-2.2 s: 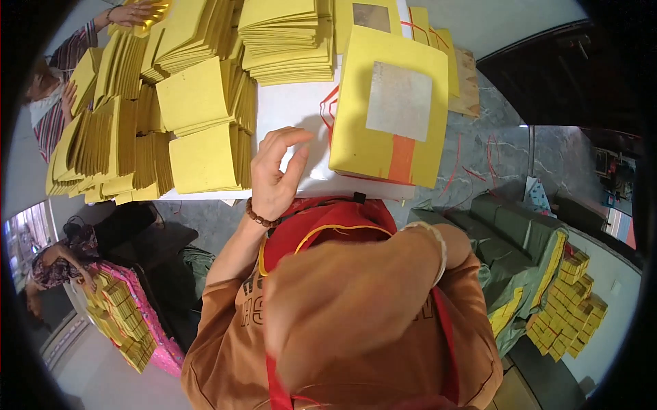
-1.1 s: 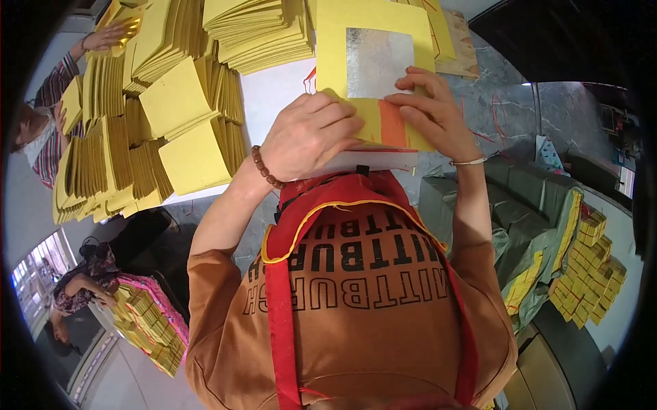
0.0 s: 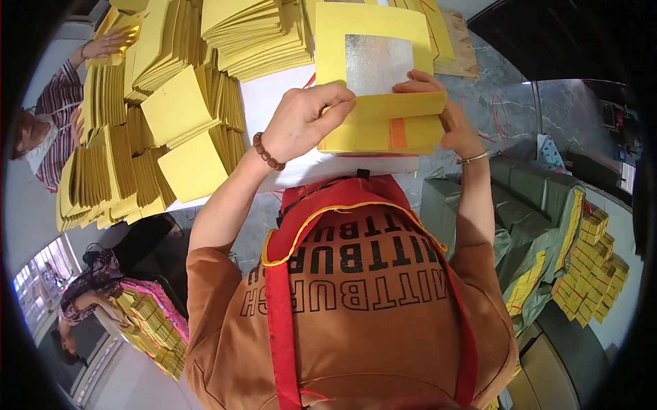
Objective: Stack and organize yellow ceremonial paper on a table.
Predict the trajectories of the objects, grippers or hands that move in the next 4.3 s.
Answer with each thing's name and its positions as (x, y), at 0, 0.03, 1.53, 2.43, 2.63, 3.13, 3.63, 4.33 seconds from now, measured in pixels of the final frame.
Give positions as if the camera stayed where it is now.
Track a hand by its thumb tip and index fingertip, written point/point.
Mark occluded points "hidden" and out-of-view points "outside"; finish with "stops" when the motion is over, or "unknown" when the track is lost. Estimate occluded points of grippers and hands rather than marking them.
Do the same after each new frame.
first batch of yellow ceremonial paper: (378, 74) (378, 74) (377, 111) (380, 81) (376, 84) (378, 85) (377, 87) (374, 81)
left hand: (346, 106)/(346, 107) (347, 106)/(346, 106) (324, 140)/(336, 120) (335, 89)/(337, 81) (332, 92)/(328, 81) (330, 96)/(310, 62) (402, 121)/(408, 70) (365, 126)/(382, 85)
right hand: (418, 143)/(403, 95) (415, 142)/(402, 95) (413, 154)/(407, 142) (416, 117)/(422, 91) (412, 111)/(414, 90) (413, 112)/(415, 90) (416, 118)/(420, 95) (395, 117)/(403, 74)

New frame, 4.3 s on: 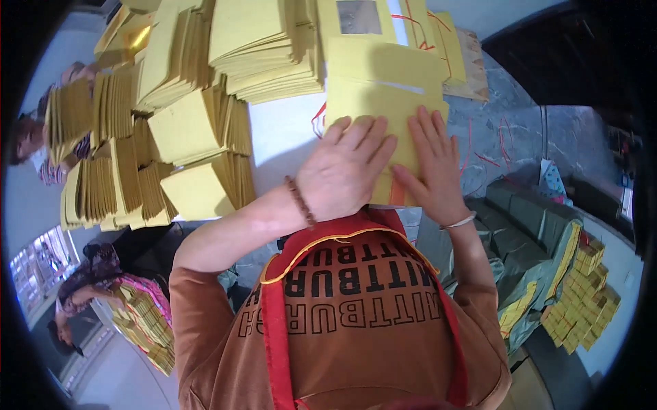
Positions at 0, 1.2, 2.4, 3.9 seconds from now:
first batch of yellow ceremonial paper: (386, 127) (218, 181) hidden hidden
pile of folded yellow paper: (205, 189) (205, 189) (227, 192) (258, 175)
left hand: (372, 173)/(394, 134) (218, 198)/(223, 176) (214, 201)/(215, 188) (221, 192)/(207, 168)
right hand: (403, 164)/(416, 120) (475, 232)/(468, 219) (258, 182)/(261, 155) (300, 156)/(268, 161)

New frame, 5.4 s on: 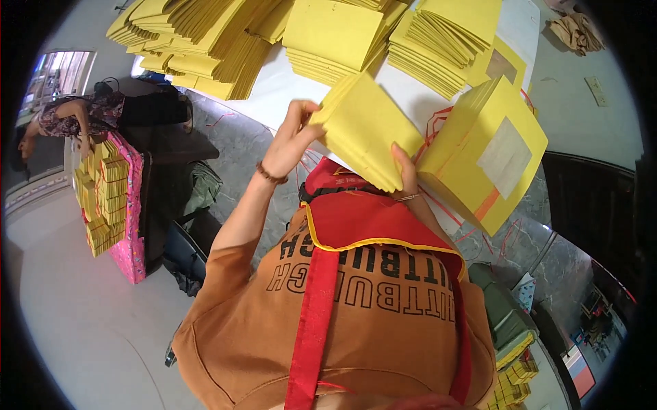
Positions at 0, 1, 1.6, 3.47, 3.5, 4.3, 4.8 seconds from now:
pile of folded yellow paper: (365, 129) (311, 97) (319, 91) stops
second batch of yellow ceremonial paper: (498, 155) (498, 155) (497, 156) (496, 150) (496, 150) (486, 176) (492, 148)
left hand: (323, 125)/(316, 110) (260, 86)/(264, 84) (443, 185)/(465, 166) (471, 143)/(465, 141) (471, 142)/(465, 141) (451, 158)/(478, 159) (469, 136)/(467, 129)
right hand: (395, 142)/(377, 135) (346, 128)/(356, 114) (495, 180)/(495, 167) (494, 209)/(534, 176) (496, 218)/(533, 178) (500, 208)/(503, 204) (511, 196)/(524, 184)

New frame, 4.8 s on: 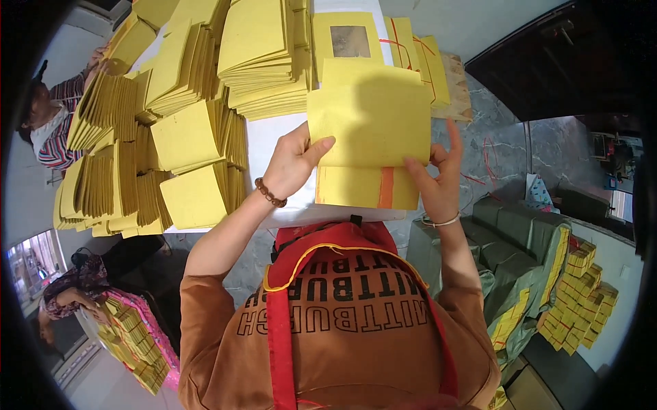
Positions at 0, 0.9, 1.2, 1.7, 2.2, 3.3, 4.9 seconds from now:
second batch of yellow ceremonial paper: (370, 127) (369, 134) (372, 135) (371, 135) (377, 121) (216, 192) hidden
third batch of yellow ceremonial paper: hidden hidden hidden hidden hidden (386, 128) (372, 133)
left hand: (331, 141)/(332, 132) (331, 146)/(309, 102) (349, 141)/(344, 89) (383, 169)/(391, 124) (389, 159)/(391, 132) (219, 224)/(220, 190) (343, 206)/(357, 182)
right hand: (413, 158)/(421, 134) (410, 153)/(412, 135) (410, 153)/(412, 137) (391, 168)/(401, 133) (419, 147)/(417, 116) (454, 137)/(446, 121) (392, 154)/(386, 139)

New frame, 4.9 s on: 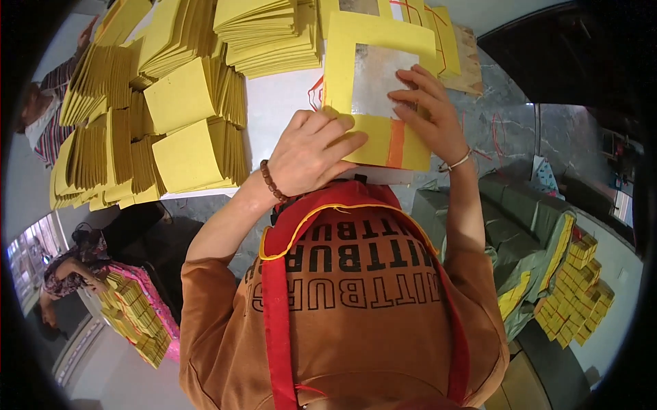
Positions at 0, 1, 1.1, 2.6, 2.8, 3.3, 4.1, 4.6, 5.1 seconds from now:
left hand: (347, 165)/(363, 139) (349, 124)/(352, 124) (349, 124)/(352, 124) (341, 104)/(338, 103) (340, 94)/(336, 98) (339, 93)/(332, 81) (392, 140)/(405, 93) (379, 128)/(397, 95) (376, 140)/(388, 92)
right hand: (401, 112)/(395, 96) (461, 94)/(429, 88) (455, 100)/(427, 94) (410, 129)/(413, 108) (419, 118)/(434, 85) (414, 115)/(414, 96) (416, 112)/(418, 93) (374, 140)/(389, 95) (393, 126)/(402, 89)

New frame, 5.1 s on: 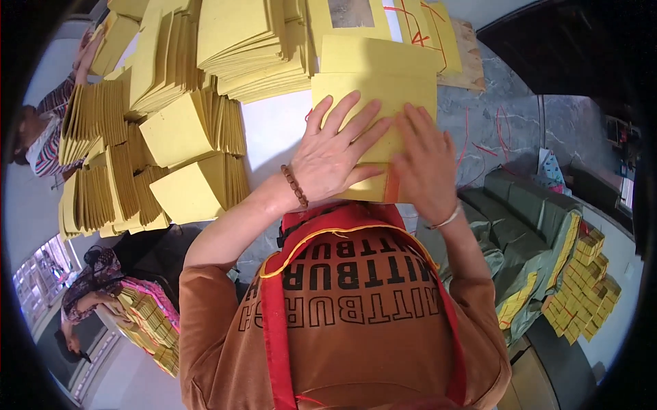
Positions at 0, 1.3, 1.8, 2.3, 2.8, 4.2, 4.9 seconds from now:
third batch of yellow ceremonial paper: (374, 118) (276, 155) (285, 125) (295, 125) (290, 118) (286, 117) (277, 127)
tall stack of silver-foiled yellow paper: (376, 121) (376, 121) (376, 121) (392, 106) (397, 108) (389, 114) (389, 114)
left hand: (376, 171)/(387, 120) (263, 187)/(258, 159) (296, 146)/(296, 124) (300, 146)/(310, 126) (293, 138)/(303, 122) (314, 133)/(306, 114) (271, 181)/(266, 165)
right hand: (393, 156)/(402, 115) (435, 166)/(452, 114) (458, 143)/(458, 113) (441, 105)/(426, 95) (451, 120)/(438, 109) (409, 212)/(405, 217) (319, 217)/(314, 217)

